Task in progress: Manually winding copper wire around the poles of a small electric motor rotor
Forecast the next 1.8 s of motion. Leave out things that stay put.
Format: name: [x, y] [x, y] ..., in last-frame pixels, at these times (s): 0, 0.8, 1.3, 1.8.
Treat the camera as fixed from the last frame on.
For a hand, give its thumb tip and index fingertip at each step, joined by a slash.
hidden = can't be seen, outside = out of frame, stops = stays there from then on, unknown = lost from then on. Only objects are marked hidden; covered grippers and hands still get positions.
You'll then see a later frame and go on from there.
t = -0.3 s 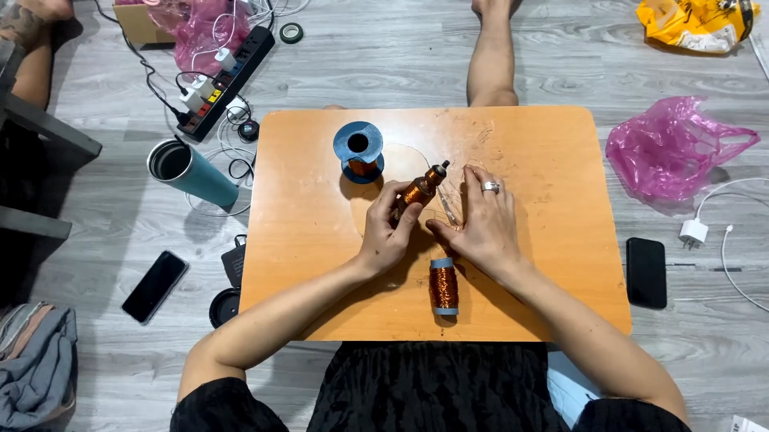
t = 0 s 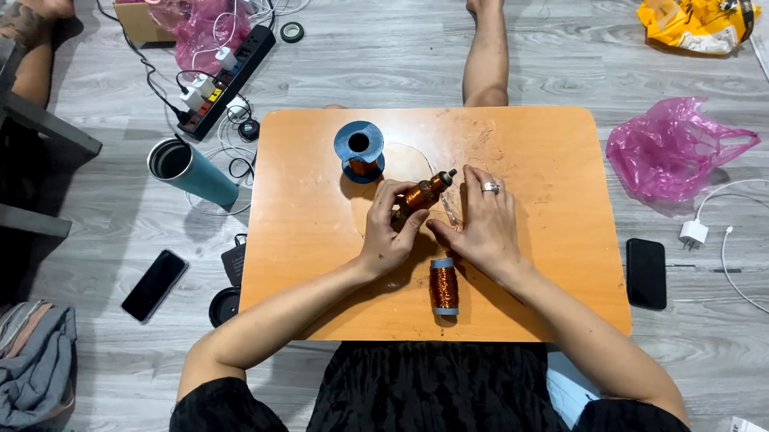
left hand: [430, 208]/[422, 185] [433, 213]/[423, 190] [416, 199]/[422, 191] [413, 195]/[423, 190]
right hand: [432, 222]/[464, 168] [433, 219]/[466, 173] [442, 228]/[472, 182] [429, 223]/[436, 199]

